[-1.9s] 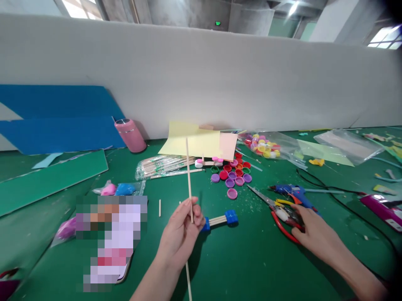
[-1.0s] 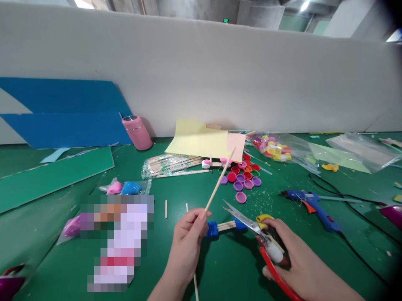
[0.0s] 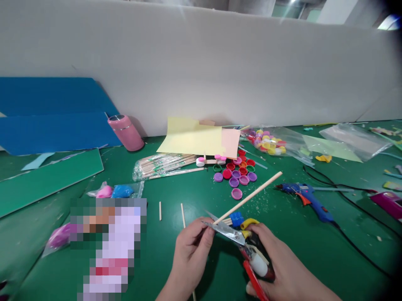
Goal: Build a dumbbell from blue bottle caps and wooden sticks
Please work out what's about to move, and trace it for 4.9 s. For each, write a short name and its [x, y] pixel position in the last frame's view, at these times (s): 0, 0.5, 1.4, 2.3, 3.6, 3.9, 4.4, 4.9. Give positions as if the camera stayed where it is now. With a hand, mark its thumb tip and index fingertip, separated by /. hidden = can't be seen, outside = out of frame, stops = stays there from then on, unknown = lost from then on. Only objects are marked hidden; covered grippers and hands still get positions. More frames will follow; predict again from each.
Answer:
red and yellow handled scissors: [250, 251] [255, 258] [265, 240] [264, 243] stops
long wooden stick: [244, 201] [246, 202] [255, 190] [240, 196] stops
short wooden stick: [160, 211] [160, 211] [164, 205] [215, 214] [219, 220] stops
left hand: [215, 231]/[222, 233] [220, 232]/[222, 229] [165, 209]/[164, 216] [216, 221]/[213, 224] [220, 229]/[218, 230] [220, 226]/[217, 229] [223, 224]/[219, 228] [224, 222]/[220, 229]
right hand: [254, 281]/[244, 231] [251, 268]/[250, 255] [259, 255]/[255, 245] [265, 271]/[259, 255] [262, 272]/[251, 247] [261, 272]/[251, 247] [260, 270]/[249, 244] [261, 270]/[251, 247]

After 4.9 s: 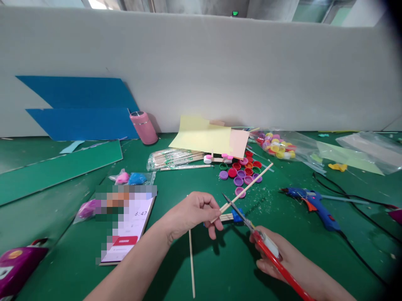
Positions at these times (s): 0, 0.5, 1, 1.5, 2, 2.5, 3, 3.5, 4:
right hand: [256, 261]/[250, 241] [255, 261]/[249, 237] [256, 256]/[248, 238] [253, 243]/[245, 237] [257, 240]/[246, 235] [259, 250]/[247, 234] [266, 252]/[250, 236] [262, 251]/[250, 238] [257, 258]/[250, 238]

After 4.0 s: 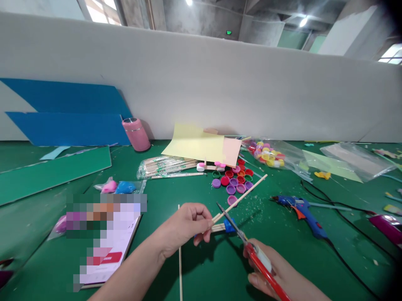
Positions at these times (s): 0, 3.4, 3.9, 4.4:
short wooden stick: [215, 217] [213, 217] [212, 217] [206, 211]
left hand: [217, 223]/[212, 229] [214, 220]/[209, 228] [214, 220]/[209, 228] [207, 215]/[205, 221]

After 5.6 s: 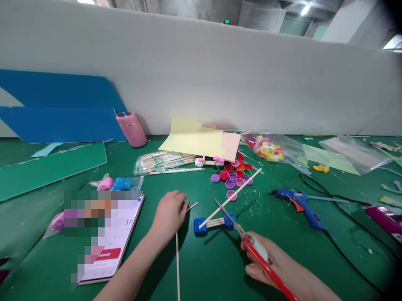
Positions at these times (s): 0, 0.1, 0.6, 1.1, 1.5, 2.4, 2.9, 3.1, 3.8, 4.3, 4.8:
long wooden stick: [231, 198] [231, 197] [247, 186] [249, 191] [250, 195] [251, 194] [251, 194] [255, 197] [251, 195] [248, 192] [244, 190]
left hand: [187, 201]/[189, 202] [186, 194]/[189, 198] [215, 210]/[219, 217] [220, 211]/[224, 210] [218, 212]/[222, 214] [219, 214]/[222, 228] [219, 213]/[223, 224] [221, 213]/[220, 231] [219, 207]/[215, 224] [219, 206]/[216, 223] [216, 212]/[218, 223]
right hand: [247, 268]/[240, 244] [245, 268]/[240, 244] [236, 265]/[234, 245] unknown

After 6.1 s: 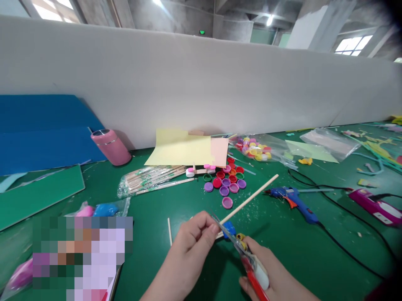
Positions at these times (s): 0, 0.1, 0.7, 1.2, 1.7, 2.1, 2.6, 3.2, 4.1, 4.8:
red and yellow handled scissors: [251, 264] [250, 258] [249, 258] [253, 260] [259, 268] [255, 263] [254, 260] [268, 244] [285, 228] [285, 228]
long wooden stick: [244, 203] [243, 199] [240, 195] [245, 201] [249, 206] [251, 206] [246, 201] [230, 181] [244, 220] [242, 219]
left hand: [220, 224]/[217, 244] [217, 222]/[217, 240] [216, 219]/[213, 237] [222, 226]/[223, 244] [227, 226]/[223, 243] [223, 224]/[219, 239] [221, 222]/[218, 240] [205, 212]/[210, 229] [219, 232]/[223, 241] [210, 227]/[215, 232]
right hand: [243, 282]/[235, 261] [240, 278]/[233, 258] [239, 272]/[237, 259] [247, 276]/[240, 258] [251, 284]/[244, 265] [245, 284]/[242, 259] [246, 279]/[240, 257] [255, 253]/[255, 241] [233, 229]/[223, 219] [226, 224]/[222, 227]

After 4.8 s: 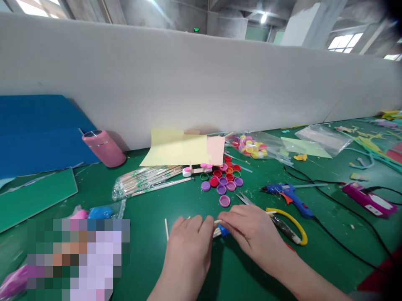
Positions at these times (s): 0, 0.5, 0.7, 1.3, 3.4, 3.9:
long wooden stick: [239, 217] [239, 218] [239, 219] [237, 219] [201, 240] [201, 240]
left hand: [207, 227]/[213, 231] [205, 229]/[210, 232] [207, 228]/[211, 232] [207, 225]/[210, 231] [202, 207]/[206, 213] [201, 207]/[207, 213]

